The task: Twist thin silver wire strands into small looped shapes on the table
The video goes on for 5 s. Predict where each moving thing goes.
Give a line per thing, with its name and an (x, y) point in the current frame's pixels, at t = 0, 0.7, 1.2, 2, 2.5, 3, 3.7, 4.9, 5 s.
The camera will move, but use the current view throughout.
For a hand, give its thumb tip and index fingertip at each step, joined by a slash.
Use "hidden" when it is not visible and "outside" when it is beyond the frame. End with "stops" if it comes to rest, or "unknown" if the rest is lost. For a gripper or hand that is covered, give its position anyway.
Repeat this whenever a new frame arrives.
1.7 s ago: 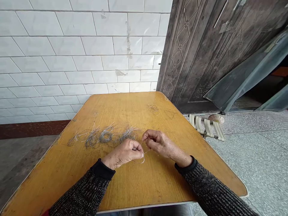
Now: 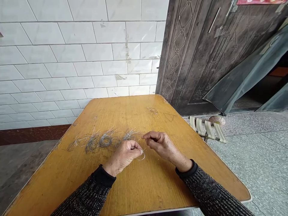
thin silver wire loop: (142, 153) (136, 144) (135, 144) (138, 140) (138, 142) (139, 144) (139, 147) (143, 158) (144, 158)
left hand: (142, 152)/(141, 153) (136, 140)/(135, 144) (134, 139)/(132, 143) (137, 141)/(137, 137) (137, 140)/(139, 140) (139, 143)/(141, 143) (140, 145)/(139, 150) (146, 155)/(144, 160) (146, 155)/(145, 160)
right hand: (146, 141)/(143, 143) (135, 145)/(140, 147) (137, 144)/(137, 150) (140, 139)/(140, 147) (141, 136)/(141, 139) (140, 137)/(143, 143) (142, 137)/(141, 133) (144, 142)/(144, 148) (144, 144)/(144, 148)

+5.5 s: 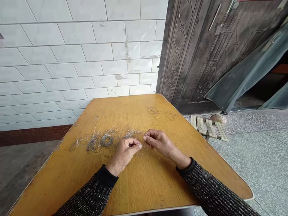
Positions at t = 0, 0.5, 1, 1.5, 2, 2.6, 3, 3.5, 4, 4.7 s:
thin silver wire loop: (142, 149) (142, 150) (140, 147) (135, 144) (134, 142) (142, 147) (142, 147) (145, 145) (143, 143) (140, 144)
left hand: (142, 145)/(142, 149) (142, 145)/(140, 150) (139, 143)/(139, 147) (135, 138)/(134, 143) (134, 137)/(133, 142) (141, 142)/(141, 148) (142, 143)/(141, 149) (145, 146)/(145, 143) (142, 142)/(143, 142) (140, 141)/(141, 144)
right hand: (142, 137)/(146, 141) (143, 135)/(143, 138) (138, 142)/(142, 146) (136, 147)/(136, 149) (135, 146)/(136, 151) (141, 136)/(143, 133) (142, 137)/(145, 137) (145, 134)/(147, 132) (144, 135)/(144, 135) (141, 140)/(141, 138)

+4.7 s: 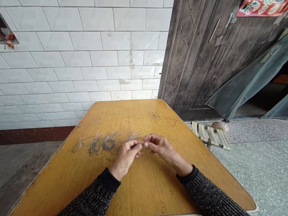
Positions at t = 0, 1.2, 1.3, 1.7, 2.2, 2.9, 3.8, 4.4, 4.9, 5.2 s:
thin silver wire loop: (143, 148) (142, 150) (142, 150) (144, 145) (142, 144) (143, 144) (146, 148) (148, 145) (149, 147) (143, 151)
left hand: (143, 145)/(143, 148) (143, 144)/(140, 151) (142, 145)/(139, 150) (143, 142)/(143, 144) (140, 141)/(142, 140) (142, 145)/(142, 144) (142, 144)/(142, 146) (148, 147)/(147, 149) (148, 148)/(149, 153) (144, 144)/(143, 147)
right hand: (144, 144)/(144, 142) (142, 147)/(145, 148) (141, 147)/(145, 149) (145, 141)/(146, 142) (145, 142)/(145, 147) (145, 140)/(147, 149) (147, 140)/(149, 148) (148, 137)/(149, 146) (146, 139)/(150, 148) (143, 142)/(145, 151)

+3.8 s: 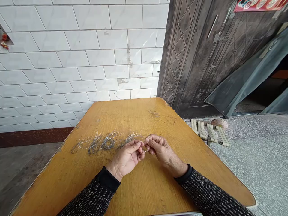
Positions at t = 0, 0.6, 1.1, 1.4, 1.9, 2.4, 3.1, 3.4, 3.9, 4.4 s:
thin silver wire loop: (145, 147) (147, 145) (148, 146) (143, 150) (139, 147) (139, 145) (139, 145) (138, 147) (138, 147) (138, 145)
left hand: (141, 144)/(141, 145) (147, 147)/(146, 149) (147, 148)/(148, 152) (143, 144)/(142, 146) (139, 139)/(139, 144) (139, 140)/(138, 142) (138, 141)/(136, 143) (138, 143)/(136, 145) (137, 142)/(137, 143) (137, 141)/(137, 142)
right hand: (146, 139)/(148, 147) (147, 136)/(148, 145) (145, 138)/(150, 147) (142, 142)/(144, 151) (139, 148)/(140, 146) (138, 146)/(140, 146) (136, 150)/(138, 146) (139, 151)/(140, 148) (138, 147)/(141, 147) (139, 146)/(142, 146)

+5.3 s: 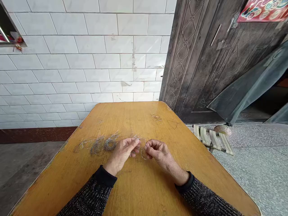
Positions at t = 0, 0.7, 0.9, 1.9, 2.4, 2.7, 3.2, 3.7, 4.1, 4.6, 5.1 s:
thin silver wire loop: (146, 153) (144, 161) (144, 161) (145, 154) (144, 153) (143, 152) (143, 148) (143, 146) (156, 124) (147, 115) (148, 116)
left hand: (140, 140)/(141, 146) (139, 139)/(140, 147) (138, 139)/(140, 146) (142, 142)/(142, 147) (142, 145)/(141, 151) (141, 144)/(140, 145) (143, 148)/(141, 142) (141, 144)/(138, 137) (141, 148)/(144, 144) (148, 160)/(155, 160) (147, 160)/(155, 161)
right hand: (143, 147)/(148, 151) (142, 156)/(146, 158) (142, 155)/(146, 157) (143, 147)/(147, 152) (144, 146)/(146, 152) (144, 146)/(145, 150) (144, 146)/(146, 150) (144, 144)/(146, 149) (155, 123)/(158, 126) (147, 113)/(147, 114) (151, 121)/(151, 124)

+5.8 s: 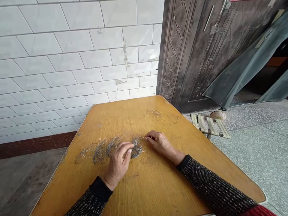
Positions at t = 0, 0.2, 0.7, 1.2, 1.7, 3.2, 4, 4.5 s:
thin silver wire strand: hidden hidden hidden hidden hidden (142, 148) (146, 149) (146, 144)
left hand: (130, 150)/(135, 148) (132, 157)/(139, 152) (130, 155)/(136, 148) (130, 156)/(139, 150) (132, 156)/(140, 152) (138, 149)/(140, 149) (145, 153)/(144, 150) (145, 151)/(144, 149)
right hand: (146, 138)/(145, 141) (144, 149)/(145, 150) (146, 150)/(146, 153) (143, 153)/(145, 153) (143, 151)/(144, 153) (144, 147)/(148, 153) (146, 145)/(146, 145) (148, 138)/(148, 140)

